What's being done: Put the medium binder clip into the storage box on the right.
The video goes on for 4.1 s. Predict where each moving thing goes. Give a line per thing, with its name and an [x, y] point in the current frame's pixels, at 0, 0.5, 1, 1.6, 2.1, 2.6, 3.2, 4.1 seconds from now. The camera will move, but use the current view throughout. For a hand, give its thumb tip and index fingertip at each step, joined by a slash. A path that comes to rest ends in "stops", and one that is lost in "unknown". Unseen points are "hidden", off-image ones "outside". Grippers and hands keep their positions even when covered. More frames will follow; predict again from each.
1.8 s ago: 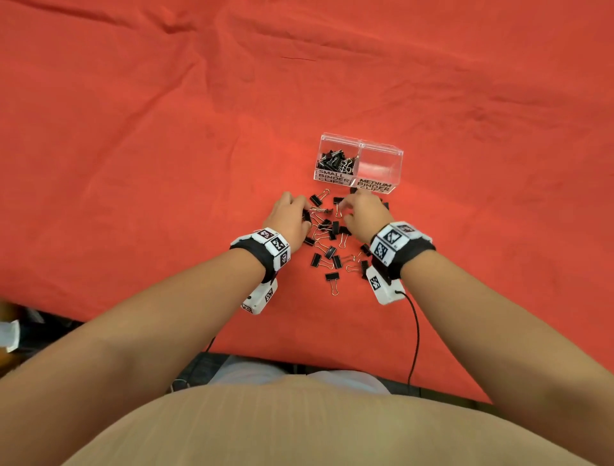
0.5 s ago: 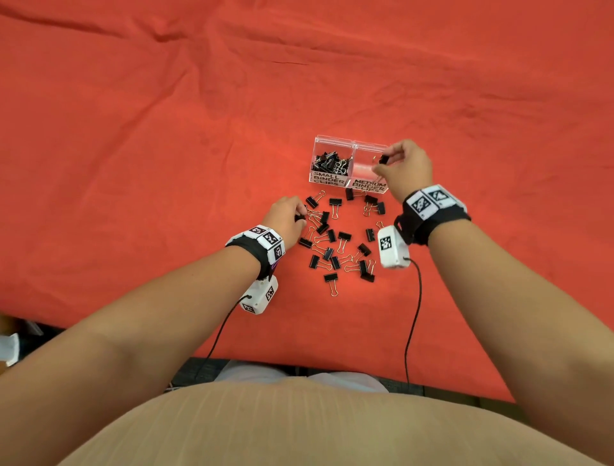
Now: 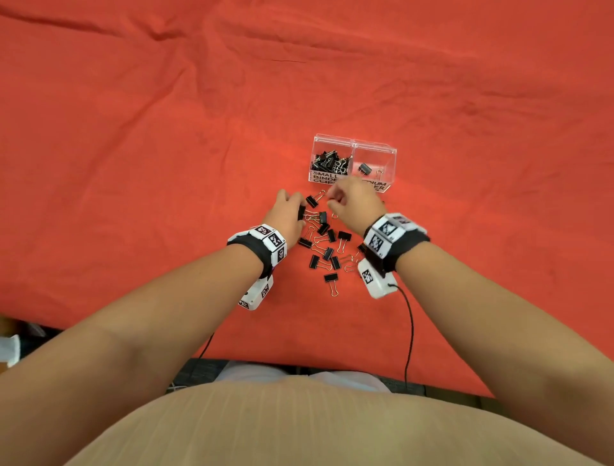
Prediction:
black binder clip: [301, 212] [304, 195] [369, 168] hidden hidden hidden hidden hidden
black binder clip: [363, 249] [363, 249] [363, 249] [363, 249] [373, 243] [406, 242] [418, 206] hidden
black binder clip: [344, 235] [344, 235] [344, 235] [344, 235] [347, 237] [328, 230] [344, 201] [371, 154]
black binder clip: [322, 218] [332, 220] [402, 181] hidden hidden hidden hidden hidden
left hand: [303, 222]/[303, 207] [313, 195]/[312, 193] [371, 155]/[374, 160] [338, 225]/[344, 224] [351, 241]/[347, 232] [331, 232]/[343, 219] [329, 236]/[332, 226] [377, 158]/[376, 156]
right hand: [329, 200]/[329, 195] [326, 223]/[327, 213] [405, 173]/[397, 173] [390, 192]/[384, 193] [370, 246]/[369, 240] [394, 243]/[398, 235] [404, 201]/[403, 202] [369, 242]/[367, 230]

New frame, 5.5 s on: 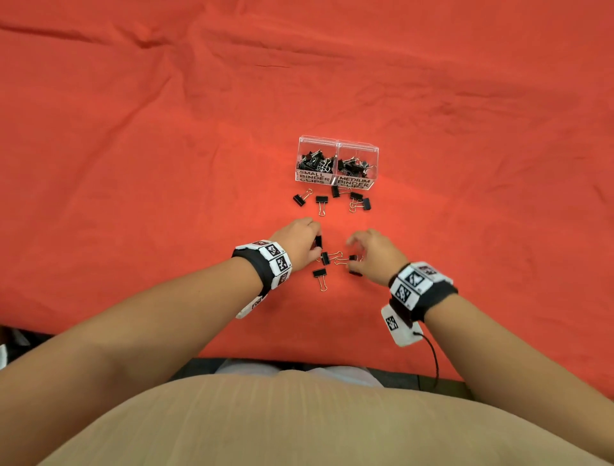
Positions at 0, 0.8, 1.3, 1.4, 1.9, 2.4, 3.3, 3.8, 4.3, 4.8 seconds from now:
black binder clip: [299, 200] [299, 200] [299, 200] [299, 200] [299, 200] [299, 200] [299, 200] [303, 201] [309, 201] [315, 208]
black binder clip: [321, 200] [321, 200] [321, 200] [321, 200] [321, 200] [321, 200] [321, 200] [321, 200] [320, 200] [333, 215]
black binder clip: [356, 197] [356, 197] [356, 197] [356, 197] hidden hidden [361, 227] [366, 153] hidden hidden
black binder clip: [318, 241] [324, 235] [328, 232] [330, 214] hidden hidden hidden hidden hidden hidden
black binder clip: [308, 243] [308, 243] [308, 243] [308, 243] [308, 243] [308, 243] [299, 212] hidden hidden hidden
black binder clip: [353, 260] [366, 236] [359, 163] hidden hidden hidden hidden hidden hidden hidden
left hand: [321, 248]/[318, 235] [327, 259]/[323, 248] [332, 237]/[329, 223] [338, 218]/[334, 204] [359, 164]/[362, 151] [326, 198]/[332, 192] [298, 217]/[301, 203] [294, 205]/[295, 200] [315, 205]/[302, 196] [312, 211]/[313, 195]
right hand: [349, 266]/[348, 247] [363, 242]/[365, 238] [365, 158]/[366, 152] [373, 162]/[367, 161] [366, 220]/[358, 209] [362, 226]/[351, 209] [360, 232]/[361, 229] [367, 157]/[362, 158] [324, 210]/[321, 196] [335, 216]/[337, 211]

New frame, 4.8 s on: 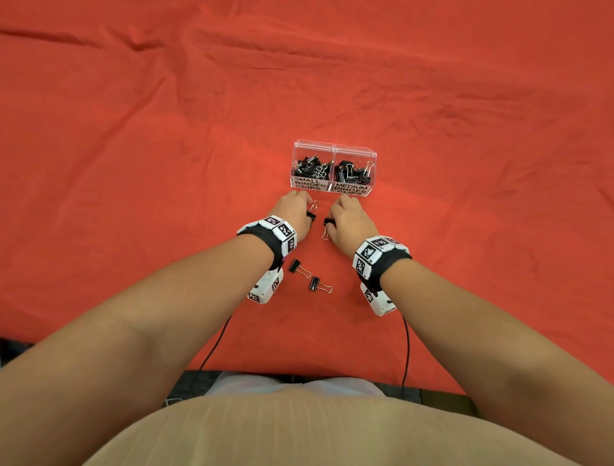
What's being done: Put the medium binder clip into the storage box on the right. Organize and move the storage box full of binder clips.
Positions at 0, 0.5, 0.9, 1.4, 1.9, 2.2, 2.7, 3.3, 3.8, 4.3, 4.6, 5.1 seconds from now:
black binder clip: [329, 222] [337, 228] [338, 230] [338, 230] [343, 240] [366, 198] hidden hidden hidden hidden hidden hidden
black binder clip: [295, 266] [295, 266] [295, 266] [295, 266] [295, 266] [295, 266] [295, 266] [295, 266] [299, 266] [316, 223] [349, 165] hidden
black binder clip: [314, 283] [314, 283] [314, 283] [314, 283] [314, 283] [314, 283] [314, 283] [314, 283] [318, 278] [379, 182] [367, 167] hidden
left hand: [308, 218]/[309, 202] [305, 225]/[316, 204] [306, 223]/[309, 215] [328, 167]/[334, 168] [337, 179]/[353, 173] [323, 204]/[329, 202] [313, 228]/[317, 222] [341, 176]/[345, 177] [301, 266]/[309, 255] [319, 227]/[317, 219] [350, 164]/[348, 159] [352, 157]/[343, 160]
right hand: [331, 224]/[334, 218] [338, 230]/[338, 224] [355, 167]/[357, 162] [360, 184]/[356, 184] [338, 242]/[339, 234] [363, 198]/[364, 199] [368, 177]/[360, 172] [334, 267]/[328, 268] [316, 288]/[317, 273] [373, 190]/[377, 176] [364, 173]/[368, 160] [369, 160]/[367, 165]

